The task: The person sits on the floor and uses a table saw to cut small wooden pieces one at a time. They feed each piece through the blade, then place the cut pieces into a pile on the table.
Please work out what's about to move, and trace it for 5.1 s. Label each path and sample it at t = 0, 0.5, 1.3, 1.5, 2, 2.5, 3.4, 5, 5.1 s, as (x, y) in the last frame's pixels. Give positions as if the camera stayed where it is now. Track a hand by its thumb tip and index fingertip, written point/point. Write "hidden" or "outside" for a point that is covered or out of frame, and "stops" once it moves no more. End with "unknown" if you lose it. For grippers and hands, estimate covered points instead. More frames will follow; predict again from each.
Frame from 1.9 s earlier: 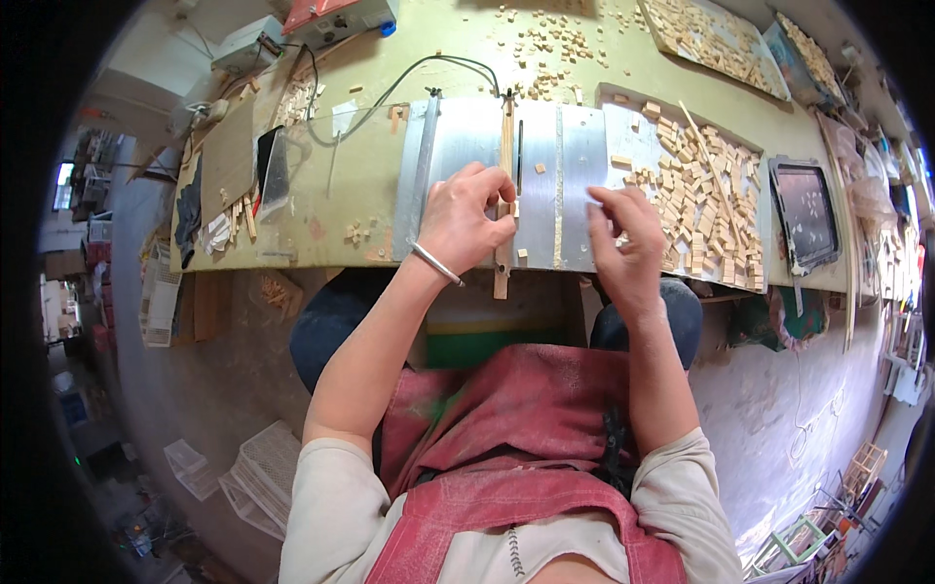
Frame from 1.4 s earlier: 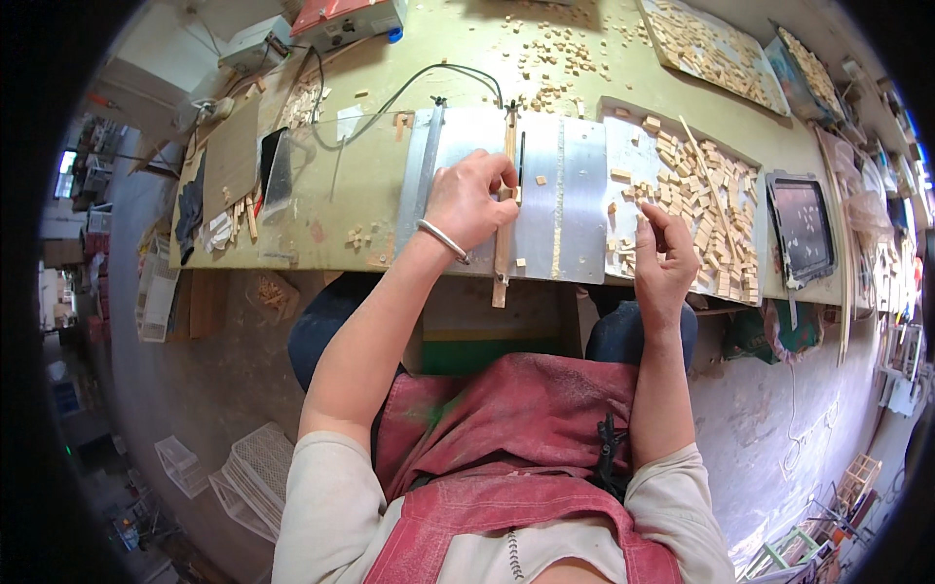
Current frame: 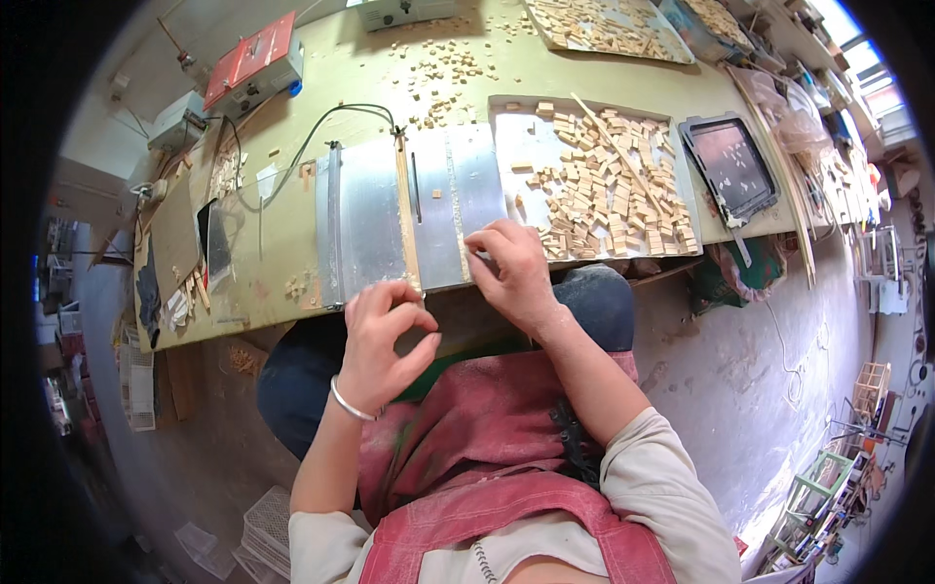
left hand: (430, 341)/(424, 332) (468, 386)/(470, 378) (459, 378)/(461, 370) (462, 378)/(463, 370) (464, 380)/(466, 372) stops
right hand: (472, 257)/(472, 249) (595, 163)/(594, 153) (585, 229)/(589, 204) (578, 235)/(576, 212) (570, 244)/(546, 218) (584, 228)/(567, 222) (578, 240)/(578, 234) (542, 224)/(549, 217) (541, 223)/(548, 216)

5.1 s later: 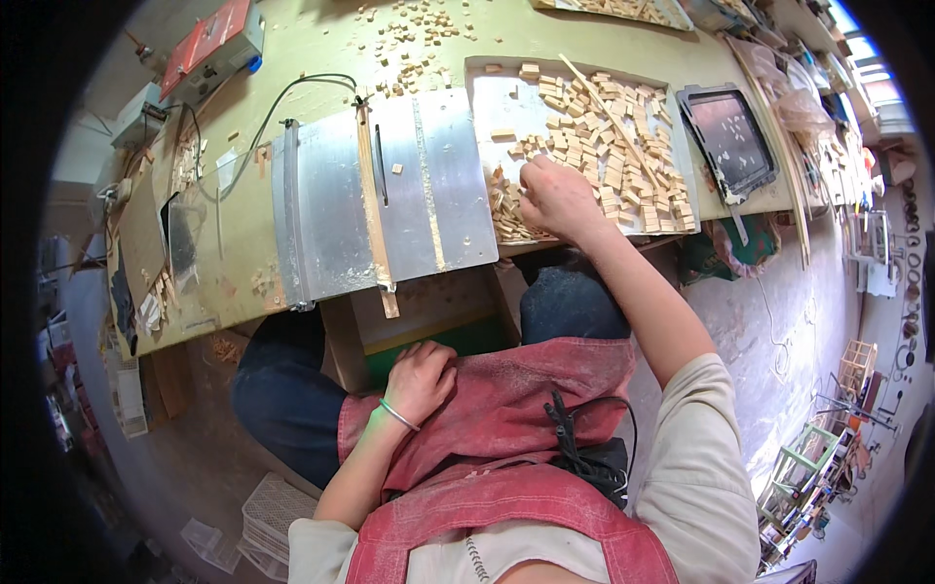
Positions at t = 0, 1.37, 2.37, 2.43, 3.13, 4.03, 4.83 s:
right hand: (525, 195)/(533, 188) (569, 200)/(566, 197) (568, 209)/(571, 207) (566, 210)/(568, 208) (574, 199)/(572, 195) (586, 184)/(582, 178) (576, 198)/(579, 193)

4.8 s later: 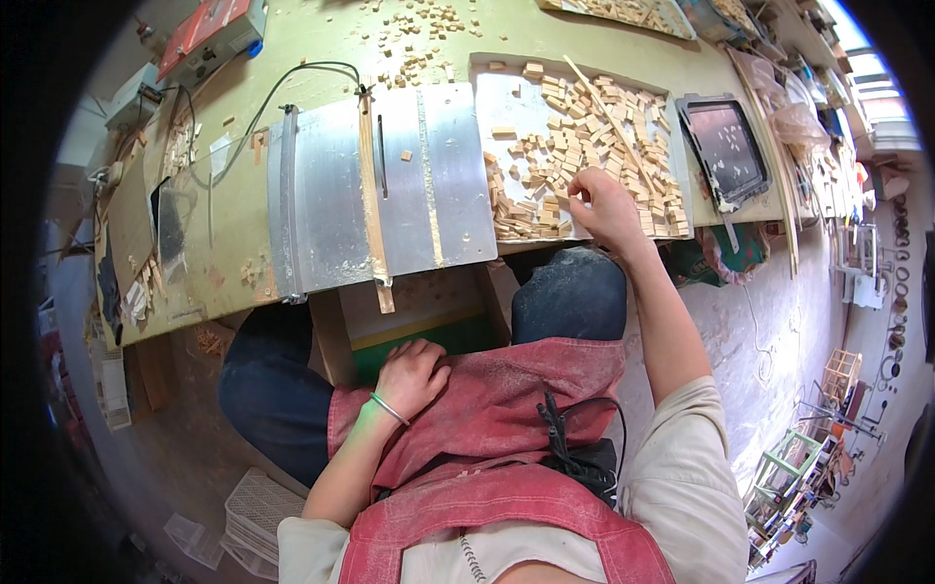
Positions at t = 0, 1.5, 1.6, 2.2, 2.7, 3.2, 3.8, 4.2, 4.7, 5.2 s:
row of small wooden blocks: hidden (555, 207) (554, 207) (559, 198) (436, 242) (423, 236) (420, 234) stops
left hand: (446, 370)/(440, 356) (447, 370)/(440, 357) (447, 370)/(439, 357) (446, 369)/(438, 355) (411, 337)/(407, 329) (406, 256)/(404, 241) (400, 251)/(398, 243) (396, 272)/(383, 266) (418, 265)/(402, 263) (408, 268)/(385, 240)
right hand: (572, 200)/(575, 194) (557, 220)/(559, 198) (557, 220)/(560, 198) (557, 216)/(570, 186) (449, 253)/(447, 217) (437, 251)/(435, 218) (442, 249)/(434, 213) (432, 250)/(433, 211) (437, 245)/(437, 209) (430, 255)/(418, 206)

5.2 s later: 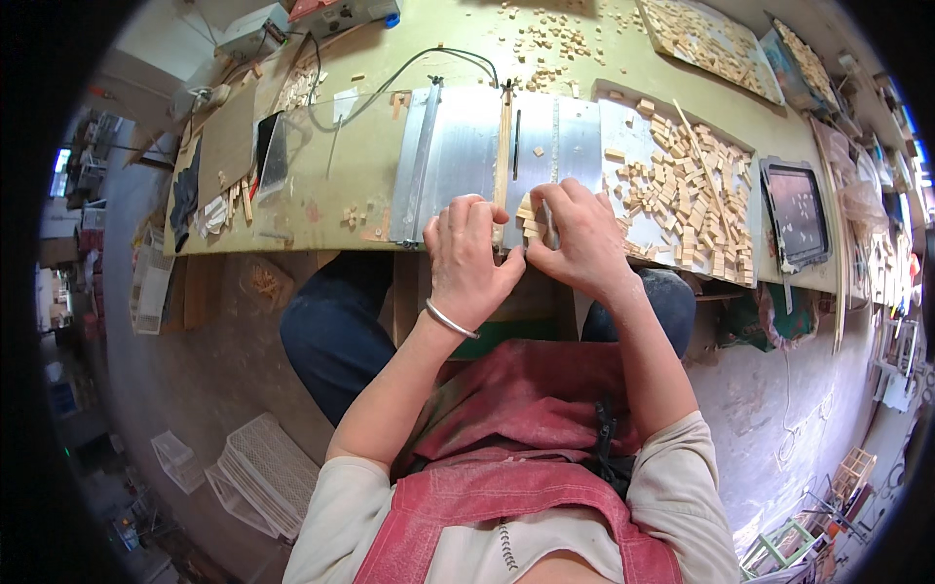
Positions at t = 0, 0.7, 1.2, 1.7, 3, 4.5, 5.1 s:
row of small wooden blocks: (529, 218) (517, 222) (516, 221) (515, 221) (520, 180) (520, 193) (519, 199)
left hand: (513, 249)/(502, 217) (510, 241)/(514, 199) (507, 241)/(514, 204) (509, 241)/(511, 202) (508, 197)/(503, 167) (499, 216)/(503, 194) (503, 202)/(499, 196)
right hand: (537, 242)/(536, 197) (535, 247)/(532, 226) (536, 245)/(530, 232) (531, 245)/(527, 211) (533, 199)/(528, 169) (534, 211)/(534, 177) (532, 214)/(533, 184)

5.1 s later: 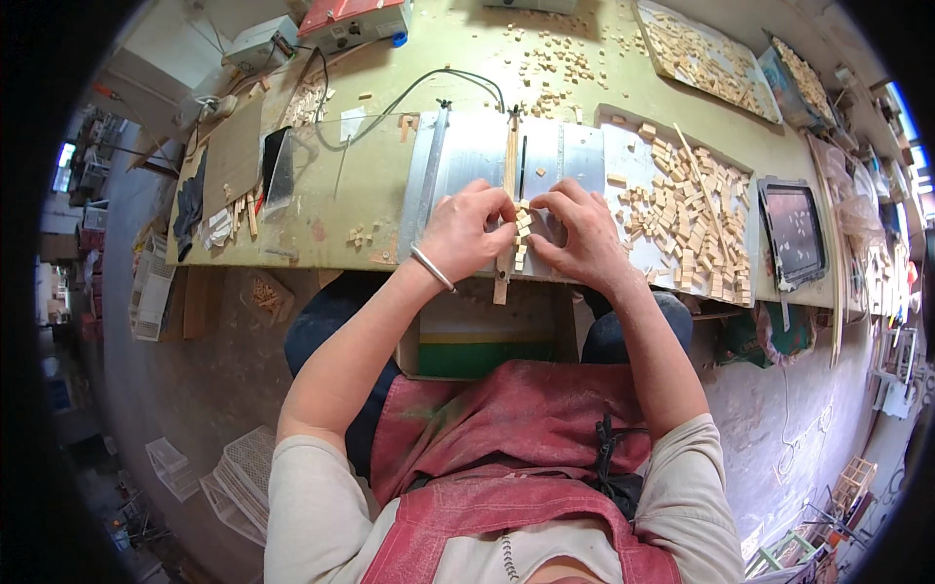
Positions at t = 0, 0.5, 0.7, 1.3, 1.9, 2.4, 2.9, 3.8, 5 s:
left hand: (507, 227)/(504, 220) (514, 228)/(507, 221) (512, 229)/(507, 222) (512, 209)/(506, 204) (510, 216)/(504, 213) (513, 216)/(506, 213) (518, 227)/(511, 217) (514, 248)/(505, 224) (518, 246)/(515, 213)
right hand: (535, 238)/(537, 209) (532, 240)/(524, 220) (534, 240)/(524, 224) (547, 244)/(528, 226) (542, 254)/(529, 241) (537, 257)/(533, 246) (545, 249)/(544, 232) (539, 246)/(535, 237) (540, 222)/(542, 218)

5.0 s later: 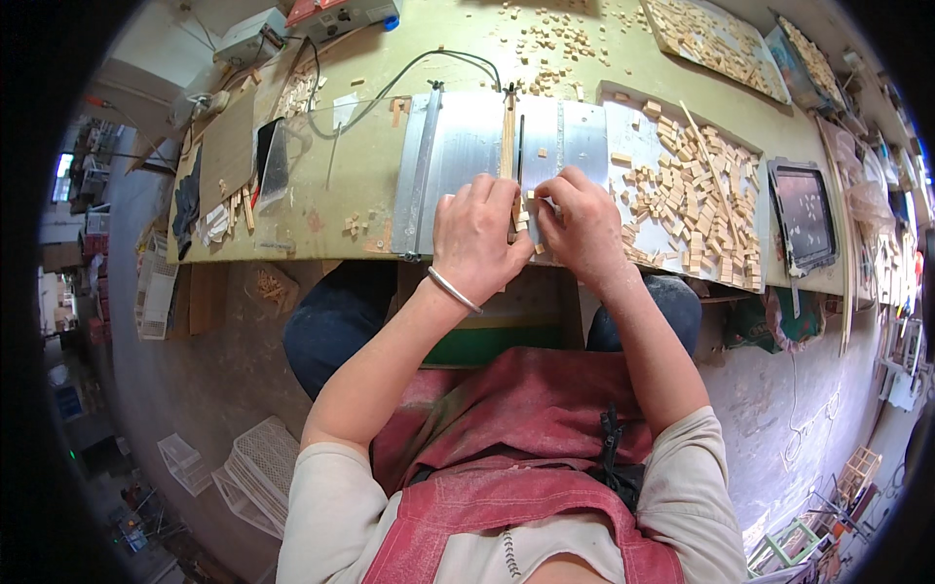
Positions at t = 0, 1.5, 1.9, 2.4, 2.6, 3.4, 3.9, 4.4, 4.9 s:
row of small wooden blocks: (523, 218) (519, 215) (515, 217) (514, 215) (514, 214) (516, 217) (514, 213) (517, 202) (519, 186)
left hand: (518, 230)/(514, 196) (510, 232)/(501, 190) (510, 233)/(512, 194) (513, 234)/(509, 194) (514, 233)/(510, 195) (509, 236)/(511, 197) (510, 228)/(507, 193) (507, 222)/(506, 187) (510, 206)/(508, 172)
right hand: (540, 204)/(543, 200) (536, 210)/(533, 201) (530, 237)/(529, 231) (532, 242)/(523, 223) (532, 247)/(520, 224) (530, 241)/(523, 211) (528, 236)/(520, 212) (532, 223)/(531, 216) (536, 201)/(535, 195)

